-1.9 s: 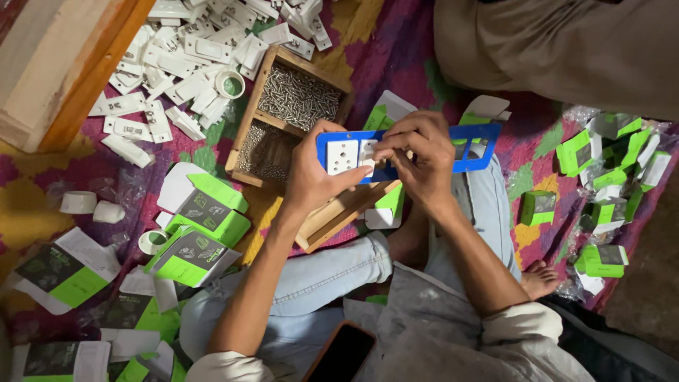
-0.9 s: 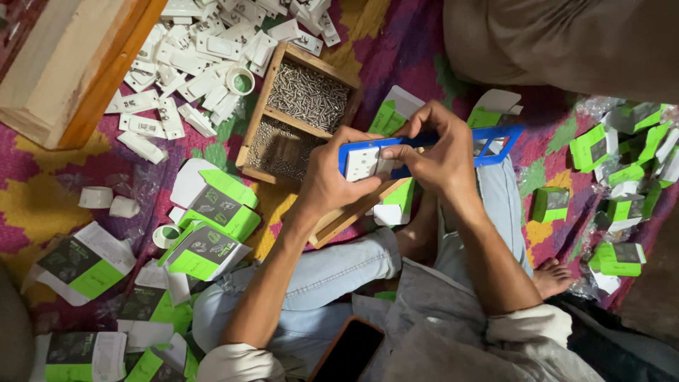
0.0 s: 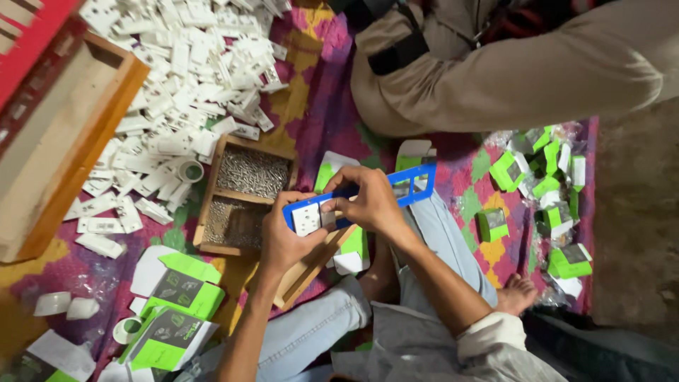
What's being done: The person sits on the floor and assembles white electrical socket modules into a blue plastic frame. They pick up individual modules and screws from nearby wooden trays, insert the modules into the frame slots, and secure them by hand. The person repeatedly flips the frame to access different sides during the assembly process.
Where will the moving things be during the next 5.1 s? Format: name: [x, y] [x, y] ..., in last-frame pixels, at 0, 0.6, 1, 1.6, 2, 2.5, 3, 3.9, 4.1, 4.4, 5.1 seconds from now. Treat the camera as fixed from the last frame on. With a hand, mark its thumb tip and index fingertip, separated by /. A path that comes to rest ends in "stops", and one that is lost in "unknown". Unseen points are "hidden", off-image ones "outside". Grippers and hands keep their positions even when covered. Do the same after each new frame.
blue plastic frame with socket: [361, 199] [368, 194] [376, 192] [386, 205] [363, 171] [380, 161] [382, 159] [118, 121] [129, 121] [149, 116] [224, 123]
white switch module: [328, 213] [330, 204] [333, 204] [336, 212] [312, 192] [317, 191] [323, 197] [186, 179] [191, 176] [203, 175] [252, 176]
left hand: [332, 223]/[308, 192] [340, 221]/[300, 175] [332, 220]/[313, 176] [325, 221]/[323, 196] [343, 212]/[303, 182] [346, 210]/[308, 178] [343, 211]/[316, 179] [125, 181]/[178, 142] [134, 178]/[188, 141] [145, 173]/[204, 136] [208, 162]/[269, 145]
right hand: [317, 206]/[323, 186] [333, 195]/[331, 180] [336, 191]/[335, 178] [334, 194]/[337, 177] [401, 153]/[419, 127] [424, 133]/[440, 104] [424, 148]/[452, 95] [249, 243]/[226, 226] [258, 238]/[240, 232] [250, 245]/[239, 234] [304, 203]/[303, 192]

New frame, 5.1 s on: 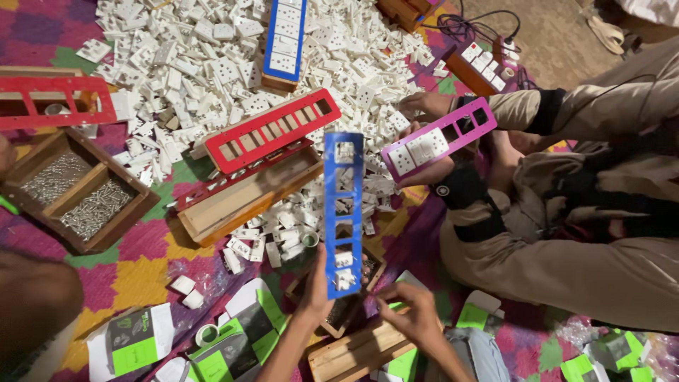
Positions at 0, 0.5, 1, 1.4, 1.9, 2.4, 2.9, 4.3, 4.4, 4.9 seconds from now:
blue plastic frame with socket: [344, 214] [367, 232] [370, 242] [370, 245] [374, 247] [364, 243] [357, 240] [358, 239] [357, 238] [365, 229]
white switch module: [344, 259] [365, 285] [367, 288] [368, 288] [370, 289] [363, 285] [359, 281] [360, 281] [358, 279] [366, 279]
left hand: [321, 235]/[365, 243] [343, 254]/[382, 261] [345, 258]/[381, 268] [346, 258]/[381, 266] [348, 260]/[382, 269] [340, 255]/[379, 263] [334, 253]/[373, 255] [334, 255]/[374, 256] [334, 255]/[373, 256] [382, 278]/[353, 253]
right hand: [371, 299]/[374, 290] [392, 290]/[392, 281] [380, 290]/[382, 282] [378, 291]/[381, 281] [376, 288]/[379, 282] [373, 296]/[378, 283] [367, 307]/[373, 276] [359, 302]/[366, 272] [360, 300]/[368, 275] [364, 290]/[370, 257]

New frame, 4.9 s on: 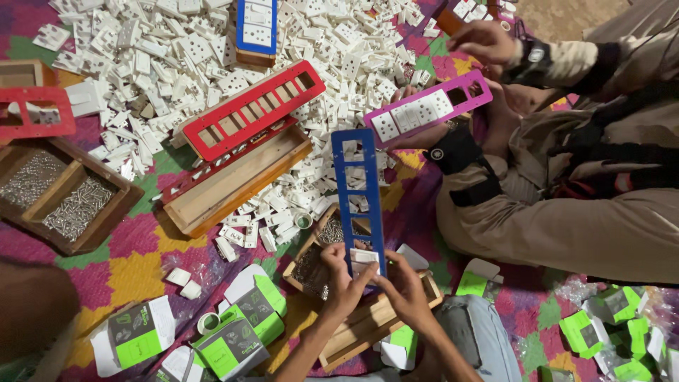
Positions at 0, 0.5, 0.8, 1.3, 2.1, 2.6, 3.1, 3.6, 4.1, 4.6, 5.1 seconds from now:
blue plastic frame with socket: [359, 207] [353, 215] [356, 216] [319, 197] [277, 183] [285, 184] [296, 212] [300, 208] [318, 203] [310, 183] [355, 217]
white switch module: [364, 256] [360, 260] [361, 260] [329, 240] [298, 227] [305, 228] [303, 226] [310, 231] [327, 240] [323, 241] [357, 267]
left hand: [379, 254]/[349, 231] [372, 254]/[359, 234] [372, 255]/[360, 233] [341, 233]/[328, 215] [307, 217]/[290, 197] [315, 214]/[298, 195] [312, 217]/[293, 200] [320, 219]/[301, 200] [339, 231]/[322, 204] [337, 227]/[320, 199] [368, 262]/[358, 239]
right hand: [361, 267]/[366, 234] [360, 266]/[363, 230] [359, 267]/[364, 230] [360, 270]/[361, 245] [352, 286]/[349, 249] [351, 283]/[356, 240] [371, 288]/[370, 276] [346, 249]/[336, 231] [338, 242]/[335, 230] [336, 241]/[336, 228] [393, 265]/[392, 260]

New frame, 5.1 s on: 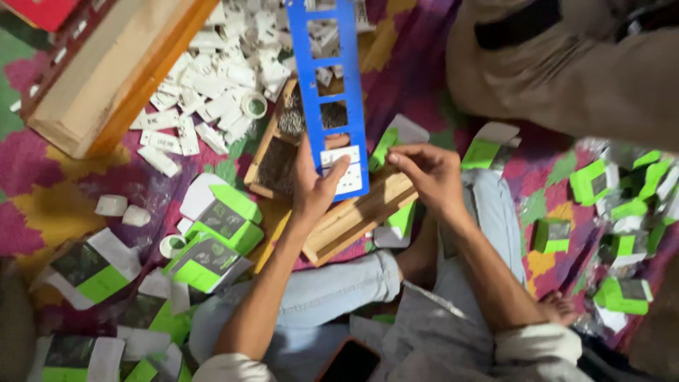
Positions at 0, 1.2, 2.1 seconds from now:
blue plastic frame with socket: [329, 90] [337, 93] [353, 94]
left hand: [352, 149]/[337, 120] [358, 147]/[348, 124] [361, 154]/[357, 133]
right hand: [384, 148]/[383, 141] [341, 150]/[339, 142] [339, 147]/[339, 119]

